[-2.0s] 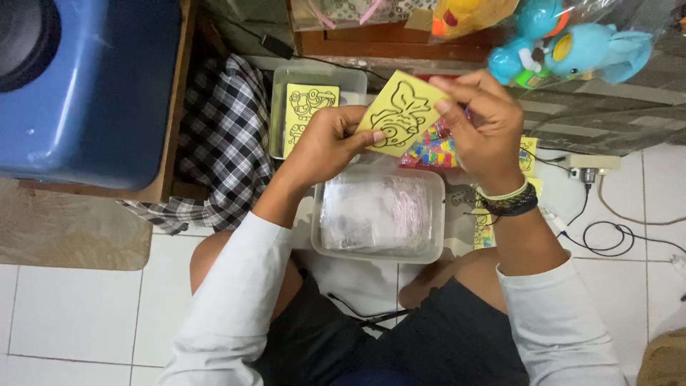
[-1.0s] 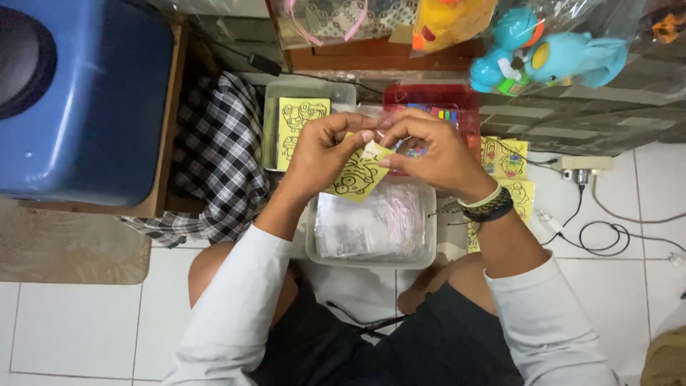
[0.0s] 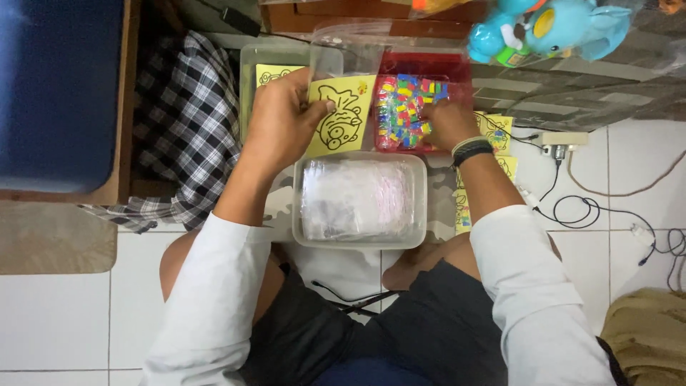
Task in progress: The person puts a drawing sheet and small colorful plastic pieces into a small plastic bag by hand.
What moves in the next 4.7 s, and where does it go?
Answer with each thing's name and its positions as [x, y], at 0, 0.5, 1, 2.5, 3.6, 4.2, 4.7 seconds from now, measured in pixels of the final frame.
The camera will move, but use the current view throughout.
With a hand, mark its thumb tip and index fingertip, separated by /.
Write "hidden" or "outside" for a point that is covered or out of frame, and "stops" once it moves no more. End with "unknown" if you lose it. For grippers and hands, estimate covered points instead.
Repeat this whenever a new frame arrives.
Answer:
yellow fish drawing card: [341, 115] [340, 110] [361, 122] [374, 134] [352, 85] [306, 76] [288, 69]
small clear zip bag: [345, 88] [344, 82] [369, 99] [382, 116] [351, 62] [305, 50] [285, 45]
strip of colorful pieces: hidden [433, 114] [444, 95] [390, 110] [345, 97] [297, 88] [281, 88]
left hand: [326, 106]/[329, 88] [325, 102]/[328, 88] [351, 118]/[353, 93] [365, 134]/[373, 107] [336, 77]/[307, 94] [293, 72]/[288, 47] [277, 62]/[265, 30]
right hand: [430, 142]/[426, 115] [436, 116]/[427, 110] [442, 103]/[434, 95] [403, 101]/[403, 86] [420, 77]/[418, 64] [359, 87]/[367, 86] [389, 91]/[392, 79]

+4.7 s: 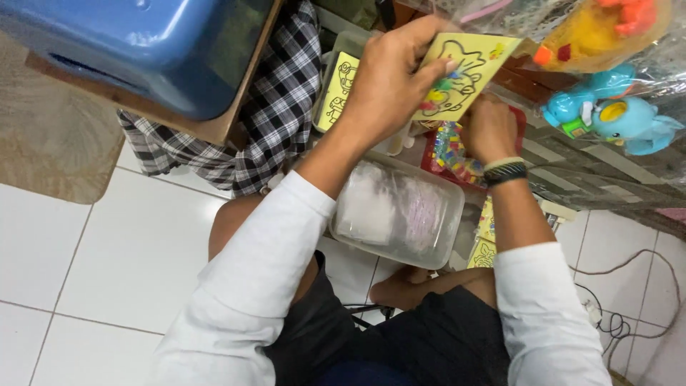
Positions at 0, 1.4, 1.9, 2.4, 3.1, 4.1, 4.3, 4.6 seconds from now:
yellow fish drawing card: [461, 75] [493, 163] [502, 157] [514, 156] [508, 139] [516, 145] [509, 146] [499, 127]
small clear zip bag: [472, 54] [521, 148] [518, 142] [534, 134] [525, 118] [533, 119] [525, 119] [513, 102]
strip of colorful pieces: [443, 89] [483, 169] [482, 163] [492, 160] [502, 146] [504, 152] [496, 153] [490, 136]
left hand: [451, 65]/[463, 33] [487, 156]/[503, 136] [490, 148]/[500, 137] [496, 148]/[509, 134] [518, 106]/[519, 108] [507, 130]/[545, 58] [501, 135]/[526, 118] [491, 112]/[511, 91]
right hand: [466, 121]/[471, 111] [558, 132]/[556, 131] [536, 150]/[561, 109] [558, 146]/[564, 142] [539, 130]/[539, 128] [560, 121]/[544, 129] [559, 120]/[546, 129] [545, 119]/[592, 78]

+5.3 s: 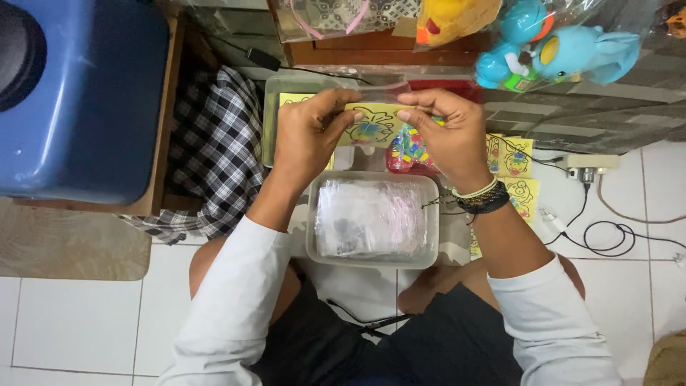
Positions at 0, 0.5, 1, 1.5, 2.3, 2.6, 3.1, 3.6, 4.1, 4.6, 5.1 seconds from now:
yellow fish drawing card: [372, 124] [371, 132] [381, 137] [393, 122] [563, 138] [610, 142] [533, 133] [517, 129] [510, 148] stops
small clear zip bag: [375, 112] [374, 123] [381, 132] [393, 118] [563, 137] [610, 142] [534, 131] [517, 128] [510, 146] stops
strip of colorful pieces: [367, 131] [367, 139] [375, 152] [390, 139] [556, 145] [599, 147] [527, 142] [514, 136] [506, 148] stops
small clear zip bag: hidden hidden hidden hidden hidden hidden hidden hidden hidden [350, 195] [383, 170]
left hand: [359, 114]/[363, 98] [356, 111]/[353, 109] [360, 130]/[349, 128] [363, 115]/[352, 117] [355, 192]/[360, 172] [341, 213]/[335, 193] [346, 216]/[346, 184] [342, 220]/[346, 185] [348, 211]/[353, 187] [341, 210]/[349, 195] [368, 191]/[369, 178]
right hand: [399, 113]/[400, 99] [393, 113]/[400, 108] [410, 111]/[413, 108] [415, 119]/[417, 107] unknown

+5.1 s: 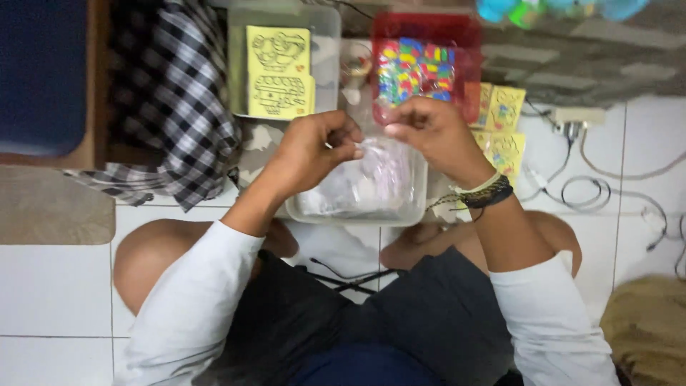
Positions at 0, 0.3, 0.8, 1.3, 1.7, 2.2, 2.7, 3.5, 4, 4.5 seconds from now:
yellow tank drawing card: [281, 95] [281, 95] [281, 95] [281, 95] [281, 95] [281, 95] [281, 95] [313, 83] [343, 71] outside
small clear zip bag: [371, 134] [368, 138] [352, 115] [259, 58] [223, 34] [223, 38] [187, 22] [200, 8] [230, 17] [367, 106]
left hand: [354, 157]/[356, 142] [355, 148]/[360, 147] [343, 133]/[343, 135] [247, 62]/[241, 57] [214, 49]/[210, 42] [214, 44]/[210, 40] [190, 26]/[192, 21] [198, 21]/[198, 11] [227, 30]/[231, 28] [359, 94]/[361, 90]
right hand: [384, 139]/[385, 111] [372, 121]/[372, 110] [352, 137]/[358, 105] [329, 101]/[323, 92] [303, 83]/[317, 74] [317, 96]/[321, 85] [319, 79]/[304, 65] [290, 97]/[302, 91] [368, 75]/[373, 65] [488, 14]/outside

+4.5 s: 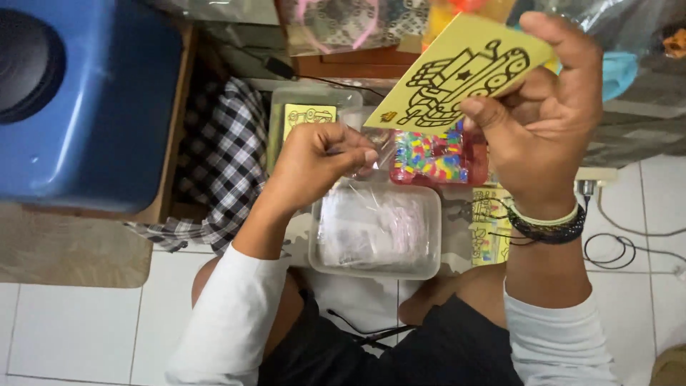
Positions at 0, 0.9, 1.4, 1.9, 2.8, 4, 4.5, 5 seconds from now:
yellow tank drawing card: [459, 77] [439, 94] [416, 105] [425, 100] [430, 86] [384, 144] [364, 176] [361, 147]
small clear zip bag: [375, 166] [380, 177] [371, 180] [374, 178] [373, 175] [371, 179] [371, 163] [366, 123]
left hand: [369, 157]/[370, 154] [385, 170]/[389, 164] [380, 171]/[386, 165] [380, 165]/[387, 156] [381, 169]/[384, 161] [379, 165]/[378, 162] [381, 160]/[381, 147] [353, 148]/[355, 137]
right hand: [463, 102]/[534, 30] [461, 108]/[496, 63] [454, 105]/[468, 68] [458, 103]/[472, 66] [468, 98]/[487, 64] [418, 130]/[419, 121] [391, 159]/[394, 153] [442, 112]/[441, 106]

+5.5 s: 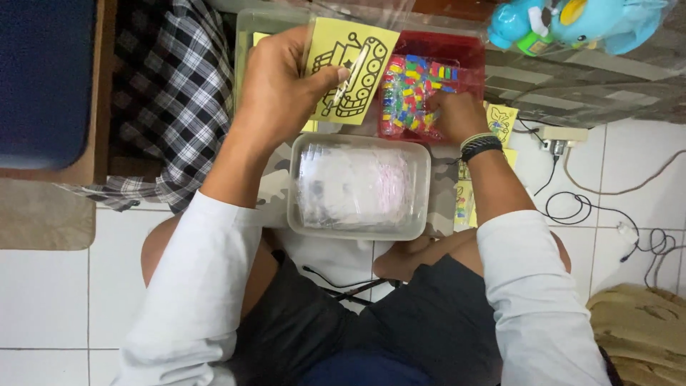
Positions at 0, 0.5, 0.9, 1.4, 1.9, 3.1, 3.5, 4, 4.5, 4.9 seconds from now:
yellow tank drawing card: [349, 73] [350, 76] [352, 87] [364, 101] [364, 103] [381, 107] [375, 108] [382, 103] [385, 114] [380, 111]
small clear zip bag: [356, 51] [359, 39] [361, 53] [374, 73] [382, 79] [407, 79] [396, 87] [405, 81] [406, 91] [403, 87]
strip of colorful pieces: hidden hidden [445, 86] [458, 117] [415, 108] [479, 29] [415, 88] [456, 52] [421, 91] [413, 103]
left hand: [338, 75]/[340, 52] [342, 78]/[342, 61] [345, 91]/[342, 71] [355, 102]/[355, 86] [361, 108]/[352, 104] [371, 113]/[364, 106] [371, 115]/[360, 107] [367, 110]/[363, 96] [377, 120]/[380, 103] [376, 117]/[378, 101]
right hand: [443, 123]/[430, 111] [442, 105]/[436, 103] [453, 90]/[446, 83] [480, 97]/[482, 93] [429, 100]/[430, 93] [501, 26]/[512, 21] [435, 80]/[439, 72] [477, 47]/[486, 38] [434, 87]/[431, 60] [421, 92]/[425, 70]

